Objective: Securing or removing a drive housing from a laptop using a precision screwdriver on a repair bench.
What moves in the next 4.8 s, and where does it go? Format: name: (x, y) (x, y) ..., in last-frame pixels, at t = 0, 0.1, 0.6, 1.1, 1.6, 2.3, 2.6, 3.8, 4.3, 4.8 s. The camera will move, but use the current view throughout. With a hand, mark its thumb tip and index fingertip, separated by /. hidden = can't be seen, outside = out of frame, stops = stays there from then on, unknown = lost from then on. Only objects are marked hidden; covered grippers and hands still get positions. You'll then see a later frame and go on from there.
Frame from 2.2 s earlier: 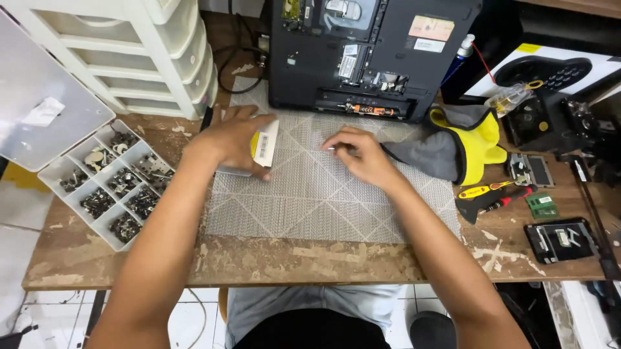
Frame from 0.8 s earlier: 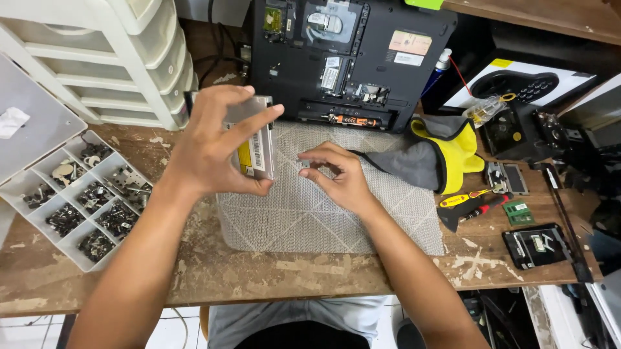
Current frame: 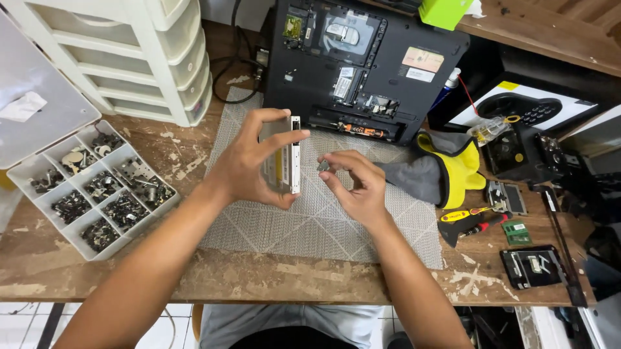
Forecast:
silver laptop optical drive: (284, 155) (287, 154) (298, 164) (301, 167) (300, 163) stops
left hand: (299, 198)/(306, 134) (300, 196)/(307, 133) (313, 206)/(322, 152) (318, 209)/(323, 152) (318, 206)/(319, 159) (321, 202)/(323, 161) (319, 201)/(316, 153) (318, 203)/(315, 155) (320, 205)/(316, 157) (322, 205)/(323, 162)
right hand: (320, 172)/(324, 155) (320, 173)/(324, 155) (319, 181)/(321, 172) (319, 181)/(322, 172) (324, 176)/(326, 167) (325, 172)/(325, 164) stops

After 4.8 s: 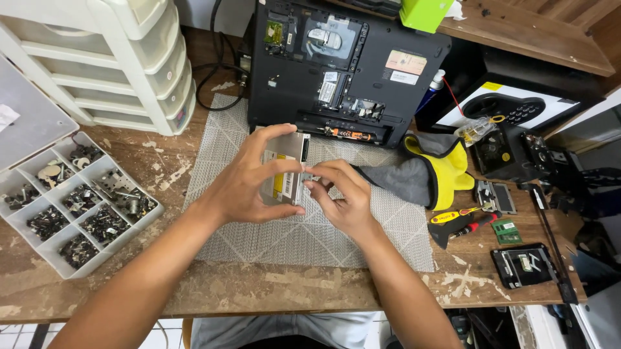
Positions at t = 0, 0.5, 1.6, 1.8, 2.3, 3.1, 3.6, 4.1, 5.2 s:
left hand: (307, 213)/(306, 169) (305, 211)/(306, 170) (310, 207)/(300, 152) (311, 206)/(300, 152) (313, 204)/(300, 151) (310, 203)/(298, 152) (309, 204)/(298, 152) (309, 209)/(308, 167) (306, 211)/(301, 163)
right hand: (308, 178)/(307, 169) (307, 177)/(305, 169) (313, 177)/(309, 163) (314, 177)/(311, 163) (312, 178)/(312, 161) (313, 179)/(312, 165) (319, 174)/(313, 173) (311, 183)/(314, 187) (309, 179)/(309, 176)

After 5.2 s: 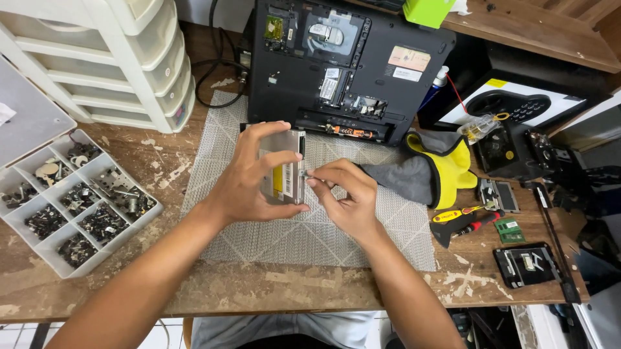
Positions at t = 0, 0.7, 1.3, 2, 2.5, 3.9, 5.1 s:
small metal bracket: (304, 175) (311, 173) (311, 179) (303, 188) (300, 189) (296, 192) (294, 187)
left hand: (306, 210)/(302, 161) (308, 212)/(307, 159) (302, 208)/(299, 147) (294, 207)/(314, 158) (292, 202)/(315, 162) (289, 200)/(312, 166) (288, 196)/(311, 161)
right hand: (310, 178)/(310, 175) (312, 179)/(314, 167) (312, 184)/(313, 172) (302, 192)/(304, 185) (299, 193)/(301, 186) (294, 199)/(298, 185) (294, 192)/(297, 179)

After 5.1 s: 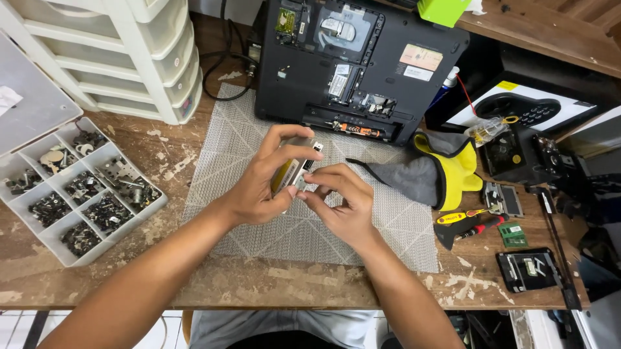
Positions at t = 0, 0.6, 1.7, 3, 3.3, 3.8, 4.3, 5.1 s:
silver laptop optical drive: (293, 169) (291, 170) (290, 169) (267, 144) (281, 157) (292, 167) (295, 168) (289, 165)
left hand: (296, 192)/(320, 158) (290, 189)/(316, 155) (287, 187)/(313, 151) (263, 156)/(284, 118) (279, 172)/(304, 137) (295, 188)/(318, 153) (305, 198)/(320, 154) (314, 190)/(311, 152)
right hand: (301, 189)/(306, 176) (299, 187)/(301, 171) (298, 188)/(300, 169) (296, 193)/(303, 159) (303, 190)/(308, 168) (309, 184)/(304, 178) (316, 181)/(315, 175) (309, 186)/(312, 185)

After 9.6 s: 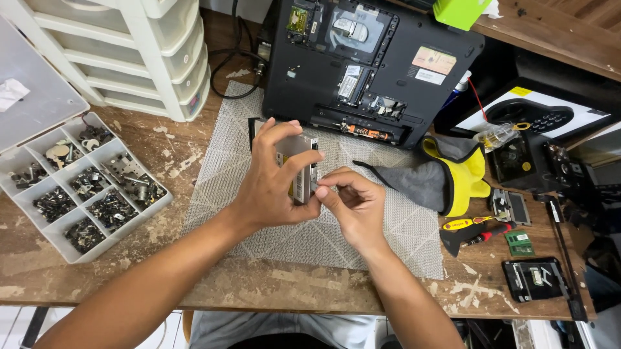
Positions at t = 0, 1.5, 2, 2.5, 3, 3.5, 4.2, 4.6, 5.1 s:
silver laptop optical drive: (298, 168) (299, 167) (288, 152) (290, 156) (300, 168) (265, 164) stops
small metal bracket: (317, 186) (318, 185) (328, 170) (327, 177) (336, 167) (336, 170) (328, 169) (328, 169) hidden
small orange glue tube: (366, 131) (366, 131) (366, 131) (366, 131) (366, 131) (366, 131) (365, 138) (337, 167) (330, 167)
left hand: (320, 191)/(321, 157) (322, 193)/(321, 157) (308, 179)/(308, 138) (306, 186)/(312, 141) (320, 211)/(332, 155) (300, 199)/(312, 151) (311, 173)/(319, 150) (311, 176)/(315, 155) (313, 169)/(316, 165)
right hand: (317, 190)/(319, 182) (318, 190)/(320, 183) (328, 177)/(328, 170) (323, 180)/(321, 177) (333, 168)/(329, 158) (334, 171)/(333, 163) (360, 143)/(357, 135) (341, 169)/(334, 166) (341, 169)/(330, 170)

